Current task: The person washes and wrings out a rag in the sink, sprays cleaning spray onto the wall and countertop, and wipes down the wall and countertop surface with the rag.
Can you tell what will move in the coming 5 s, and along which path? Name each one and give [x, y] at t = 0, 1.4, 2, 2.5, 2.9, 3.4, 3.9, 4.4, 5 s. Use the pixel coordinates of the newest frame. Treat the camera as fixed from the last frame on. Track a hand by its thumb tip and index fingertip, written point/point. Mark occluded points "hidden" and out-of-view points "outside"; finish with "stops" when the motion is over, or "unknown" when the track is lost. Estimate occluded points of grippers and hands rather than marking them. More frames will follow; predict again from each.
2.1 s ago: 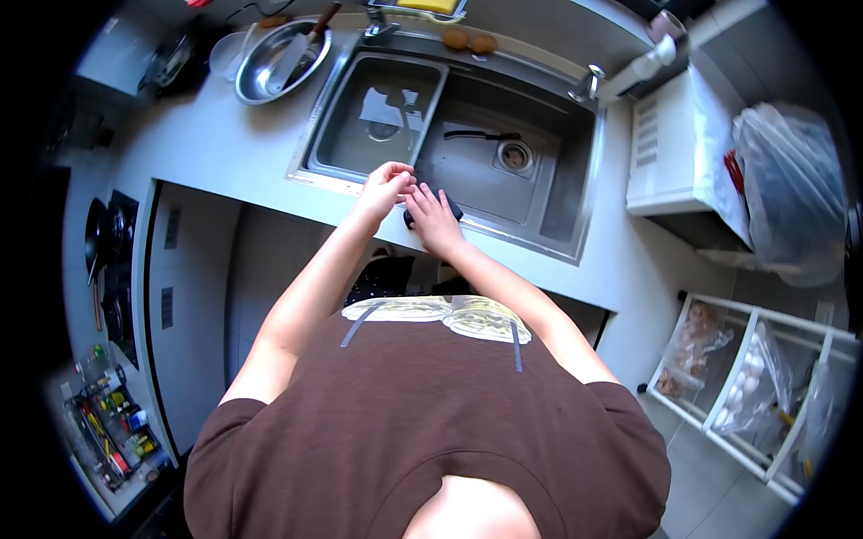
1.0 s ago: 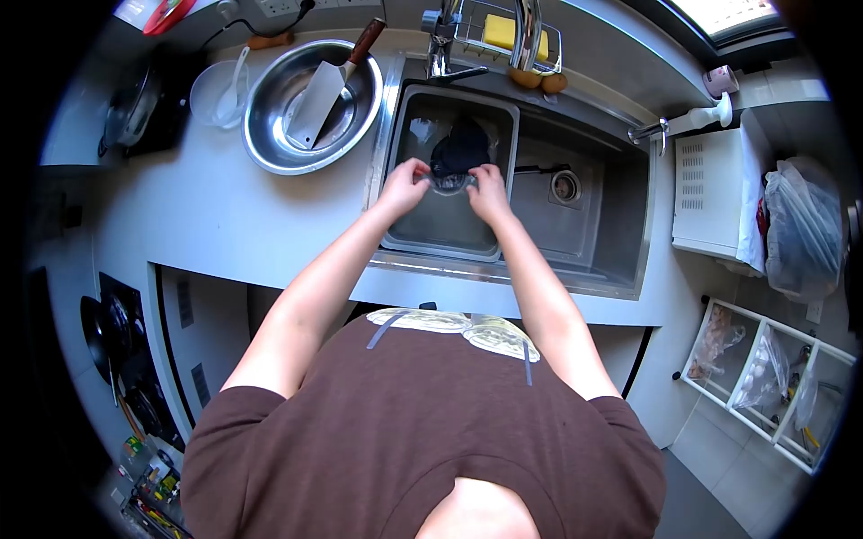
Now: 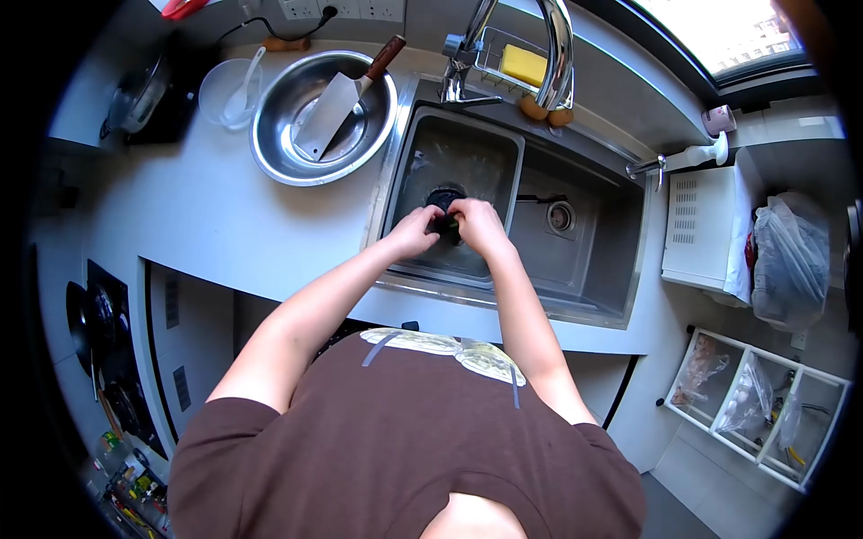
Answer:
black and green rag: [445, 212] [452, 198] [457, 178] [482, 222] [488, 213] [481, 228] [497, 239] [514, 252] [646, 278]
left hand: [439, 236]/[441, 215] [423, 238]/[427, 232] [430, 233]/[436, 212] [466, 216]/[479, 201] [500, 210]/[496, 198] [511, 192]/[510, 201] [532, 225]/[503, 233] [560, 199]/[547, 229] [632, 265]/[637, 243]
right hand: [458, 218]/[453, 217] [433, 233]/[467, 211] [450, 226]/[469, 202] [491, 234]/[490, 213] [450, 226]/[458, 204] [456, 226]/[460, 230] [461, 221]/[456, 217] [493, 238]/[496, 233] [666, 283]/[666, 275]

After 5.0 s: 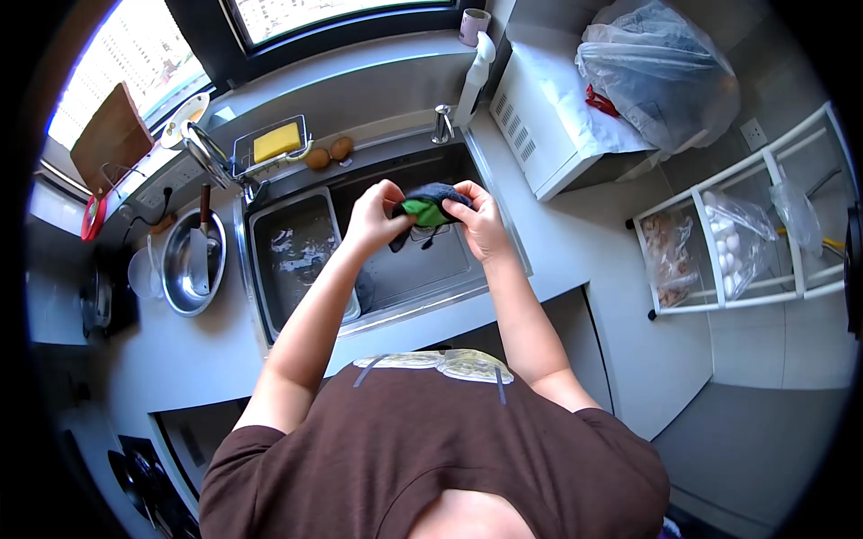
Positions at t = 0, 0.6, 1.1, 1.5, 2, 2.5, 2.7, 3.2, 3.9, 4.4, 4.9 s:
black and green rag: [427, 210] [449, 179] [411, 174] [407, 188] [620, 297] [723, 373] [736, 378] [747, 355] [773, 347] [752, 317] [756, 322]
white spray bottle: [475, 78] [475, 78] [470, 65] [478, 88] [655, 311] [764, 377] [784, 360] [752, 356] [690, 346] [667, 283] [669, 282]
left hand: [408, 211]/[398, 190] [420, 165]/[435, 170] [413, 187]/[388, 158] [419, 218]/[384, 175] [611, 317]/[615, 268] [720, 376]/[729, 352] [733, 381]/[742, 360] [745, 359]/[752, 344] [769, 359]/[776, 335] [748, 329]/[752, 299] [756, 323]/[756, 304]
right hand: [443, 199]/[443, 192] [444, 175]/[433, 173] [462, 59]/[484, 48] [474, 84]/[489, 70] [668, 299]/[686, 282] [778, 368]/[785, 365] [800, 351]/[805, 349] [762, 342]/[765, 342] [689, 335]/[707, 331] [665, 294]/[671, 271] [687, 321]/[688, 306]

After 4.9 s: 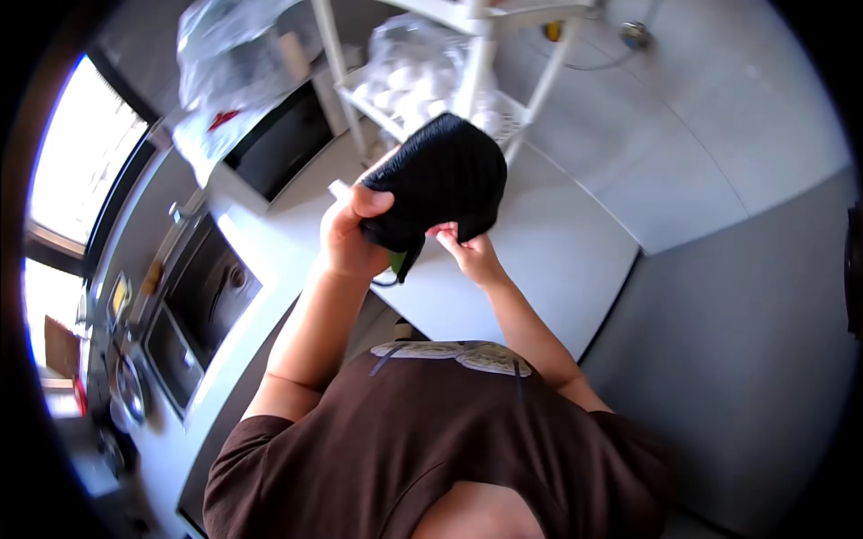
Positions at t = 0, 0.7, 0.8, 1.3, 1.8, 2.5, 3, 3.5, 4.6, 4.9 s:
black and green rag: [434, 182] [625, 234] [624, 228] [774, 125] [737, 99] [788, 65] [701, 19] [765, 44] [734, 20] [737, 19]
left hand: [373, 200]/[426, 148] [660, 206]/[654, 205] [674, 234]/[657, 213] [533, 241]/[527, 220] [558, 232]/[561, 199] [656, 90]/[609, 43] [658, 82]/[605, 50] [662, 98]/[610, 49] unknown
right hand: [439, 239]/[435, 216] [634, 264]/[654, 219] [637, 223]/[645, 208] [754, 97]/[783, 110] [714, 84]/[728, 64] unknown

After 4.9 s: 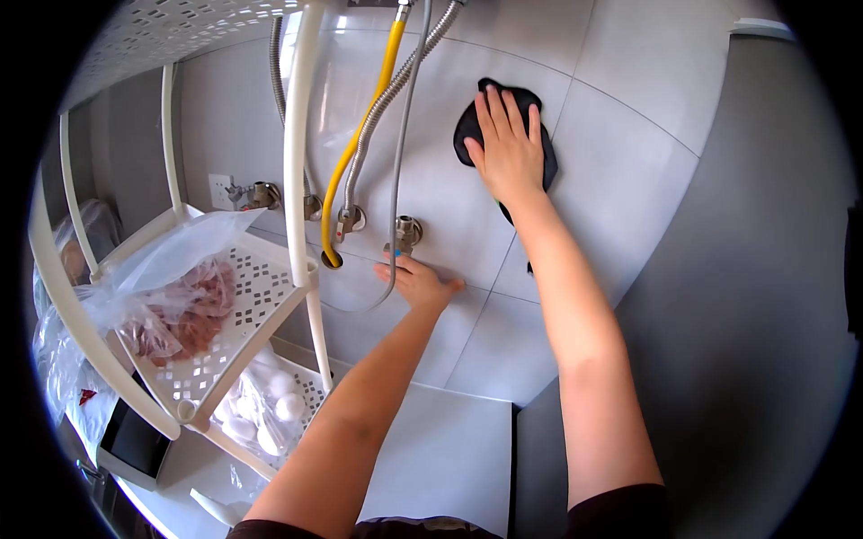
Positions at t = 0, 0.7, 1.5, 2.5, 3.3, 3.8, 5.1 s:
black and green rag: [506, 137] [505, 158] [495, 183] [444, 89] [624, 194] [521, 344] [647, 74]
right hand: [471, 140]/[482, 96] [473, 166]/[481, 120] [504, 141]/[497, 111] [428, 59]/[429, 25] [635, 162]/[676, 166] [538, 329]/[557, 346] [640, 47]/[667, 33]

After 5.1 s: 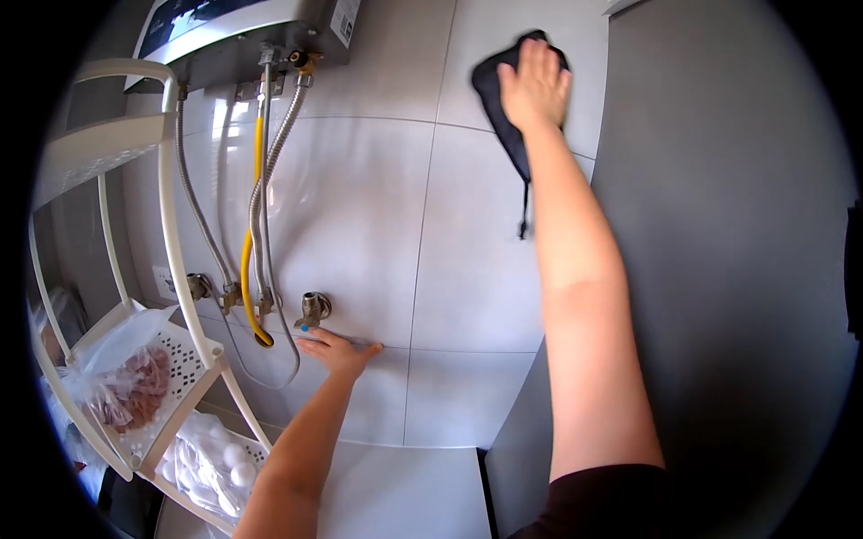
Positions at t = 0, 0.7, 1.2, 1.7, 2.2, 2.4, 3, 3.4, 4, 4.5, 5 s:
black and green rag: [519, 92] [400, 72] [348, 200] [300, 194] [334, 269] [364, 296] [384, 319] [418, 235] [392, 367] [338, 412] [365, 447]
right hand: [505, 66]/[532, 41] [372, 62]/[376, 29] [320, 215]/[305, 180] [268, 196]/[260, 165] [311, 281]/[289, 256] [344, 307]/[323, 280] [368, 327]/[343, 301] [395, 192]/[407, 153] [378, 374]/[362, 350] [342, 399]/[333, 390] [382, 472]/[371, 457]

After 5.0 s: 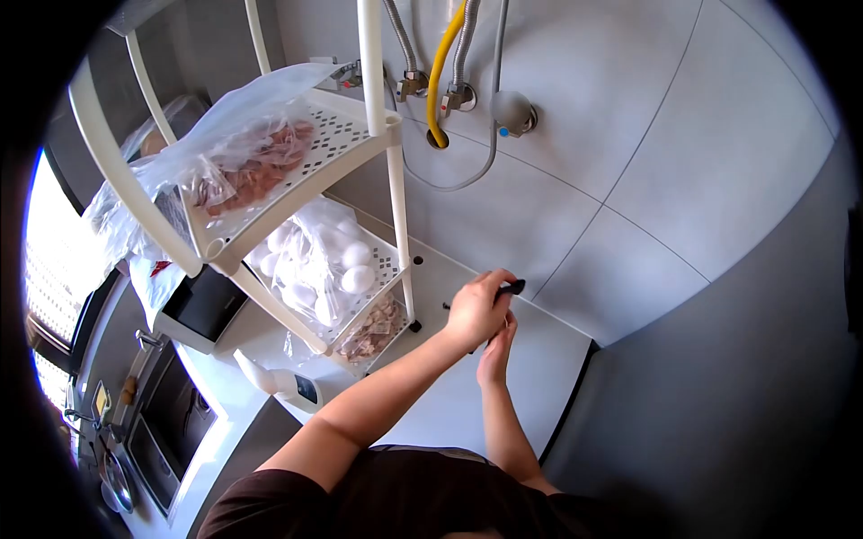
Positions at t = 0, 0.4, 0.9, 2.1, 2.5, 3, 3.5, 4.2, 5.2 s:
black and green rag: [507, 291] [617, 251] [592, 103] [557, 198] [560, 206] [560, 207] [556, 212] [552, 217] [558, 213]
left hand: [504, 296]/[510, 282] [519, 311]/[509, 273] [497, 301]/[494, 293] [529, 120]/[516, 102] [524, 113]/[509, 100] [513, 100]/[506, 106] [483, 124]/[495, 124] [503, 115]/[516, 145] [511, 224]/[507, 210]
right hand: [511, 326]/[503, 304] [592, 286]/[586, 252] [563, 101]/[571, 81] [526, 202]/[535, 187] [529, 206]/[537, 193] [529, 207]/[538, 195] [527, 214]/[535, 202] [524, 218]/[531, 207] [525, 222]/[537, 206]

